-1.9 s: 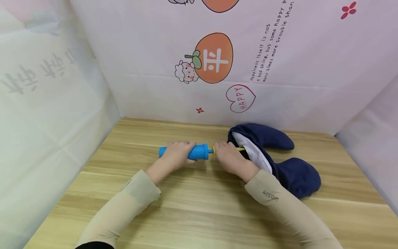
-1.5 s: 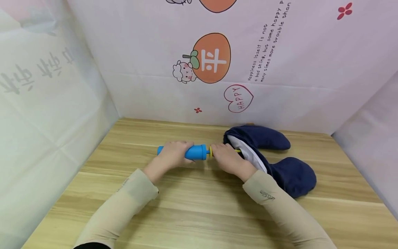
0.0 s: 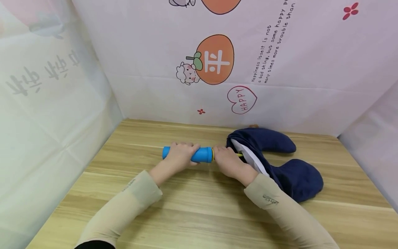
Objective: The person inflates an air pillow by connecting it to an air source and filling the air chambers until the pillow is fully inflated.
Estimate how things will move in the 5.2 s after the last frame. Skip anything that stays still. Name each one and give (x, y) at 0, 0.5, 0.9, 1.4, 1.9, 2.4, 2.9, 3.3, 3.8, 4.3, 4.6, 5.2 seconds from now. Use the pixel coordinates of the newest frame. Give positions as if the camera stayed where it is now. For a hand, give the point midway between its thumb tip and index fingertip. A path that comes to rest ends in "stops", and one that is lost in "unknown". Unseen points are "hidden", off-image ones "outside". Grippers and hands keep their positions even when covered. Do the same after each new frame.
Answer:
blue and yellow hand pump: (204, 154) (197, 150) (189, 151) (200, 153) (207, 155) (195, 151) (189, 152) (197, 151) (203, 154) (194, 151) (184, 151) (193, 155)
navy inflatable neck pillow: (271, 163) (276, 161) (279, 161) (276, 162) (272, 162) (281, 160) (283, 161) (277, 162) (268, 163) (279, 160) (281, 161) (277, 162)
left hand: (203, 157) (194, 154) (182, 154) (197, 155) (206, 157) (190, 155) (182, 153) (194, 153) (201, 157) (188, 155) (176, 155) (190, 158)
right hand: (220, 157) (226, 156) (230, 155) (226, 155) (223, 156) (231, 154) (233, 156) (227, 155) (218, 157) (229, 154) (232, 155) (226, 159)

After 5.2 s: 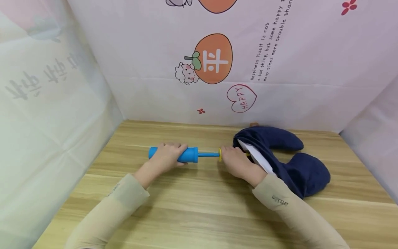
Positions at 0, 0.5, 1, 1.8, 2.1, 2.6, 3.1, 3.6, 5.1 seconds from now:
blue and yellow hand pump: (194, 155) (203, 157) (194, 152) (197, 153) (204, 154) (201, 154) (188, 151) (190, 151) (193, 152)
left hand: (190, 158) (203, 159) (191, 155) (195, 156) (203, 157) (201, 158) (184, 154) (186, 152) (189, 157)

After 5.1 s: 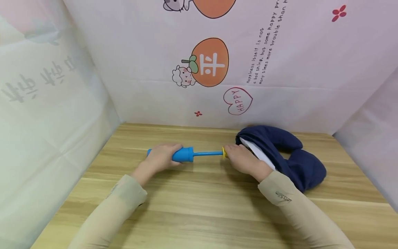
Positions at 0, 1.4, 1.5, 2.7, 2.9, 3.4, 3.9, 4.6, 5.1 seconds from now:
blue and yellow hand pump: (190, 154) (201, 158) (201, 157) (194, 154) (200, 153) (207, 156) (204, 155) (195, 157) (205, 158)
navy inflatable neck pillow: (278, 158) (268, 160) (268, 160) (283, 157) (281, 157) (273, 158) (279, 156) (284, 157) (276, 159)
left hand: (186, 159) (202, 161) (202, 160) (192, 156) (197, 156) (208, 159) (202, 158) (193, 159) (204, 161)
right hand: (230, 156) (218, 161) (217, 160) (234, 157) (233, 157) (224, 158) (230, 158) (235, 159) (226, 161)

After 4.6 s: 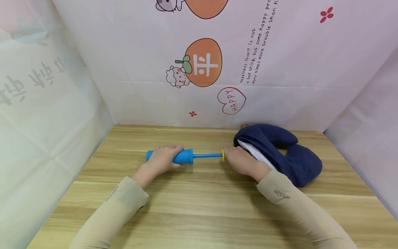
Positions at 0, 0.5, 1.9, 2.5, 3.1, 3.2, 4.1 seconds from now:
blue and yellow hand pump: (190, 156) (200, 158) (192, 156) (201, 160) (189, 159) (187, 159) (199, 159)
navy inflatable neck pillow: (277, 155) (270, 157) (274, 156) (266, 159) (274, 156) (276, 156) (268, 158)
left hand: (188, 159) (200, 160) (190, 159) (202, 163) (186, 162) (183, 162) (198, 163)
right hand: (230, 158) (221, 160) (227, 159) (217, 161) (228, 162) (229, 161) (217, 160)

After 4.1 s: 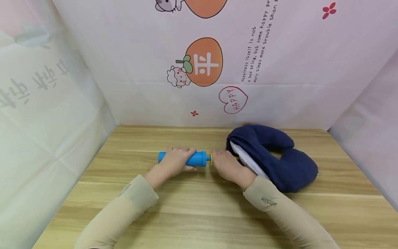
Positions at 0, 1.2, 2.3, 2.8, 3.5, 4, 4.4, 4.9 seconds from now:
blue and yellow hand pump: (200, 158) (181, 155) (198, 160) (186, 154) (190, 156) (200, 158) (198, 158) (186, 157)
navy inflatable neck pillow: (270, 157) (277, 155) (268, 157) (279, 153) (278, 152) (272, 155) (272, 155) (280, 154)
left hand: (200, 162) (176, 156) (197, 162) (181, 157) (188, 159) (201, 162) (198, 162) (182, 162)
right hand: (218, 160) (227, 159) (217, 161) (228, 158) (228, 157) (220, 160) (219, 159) (228, 159)

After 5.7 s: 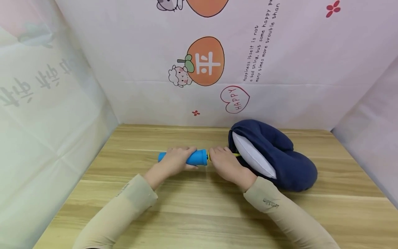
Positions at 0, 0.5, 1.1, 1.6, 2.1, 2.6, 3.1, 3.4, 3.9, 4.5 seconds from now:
blue and yellow hand pump: (200, 158) (197, 158) (184, 159) (196, 161) (201, 158) (190, 156) (186, 155) (193, 158) (201, 162) (195, 158)
navy inflatable neck pillow: (271, 156) (276, 155) (284, 156) (280, 159) (274, 158) (279, 155) (282, 154) (279, 157) (273, 158) (279, 155)
left hand: (201, 161) (196, 162) (180, 162) (195, 164) (202, 162) (188, 159) (181, 158) (191, 160) (203, 165) (193, 162)
right hand: (217, 158) (222, 159) (232, 161) (225, 165) (217, 160) (224, 159) (227, 159) (223, 162) (218, 163) (226, 161)

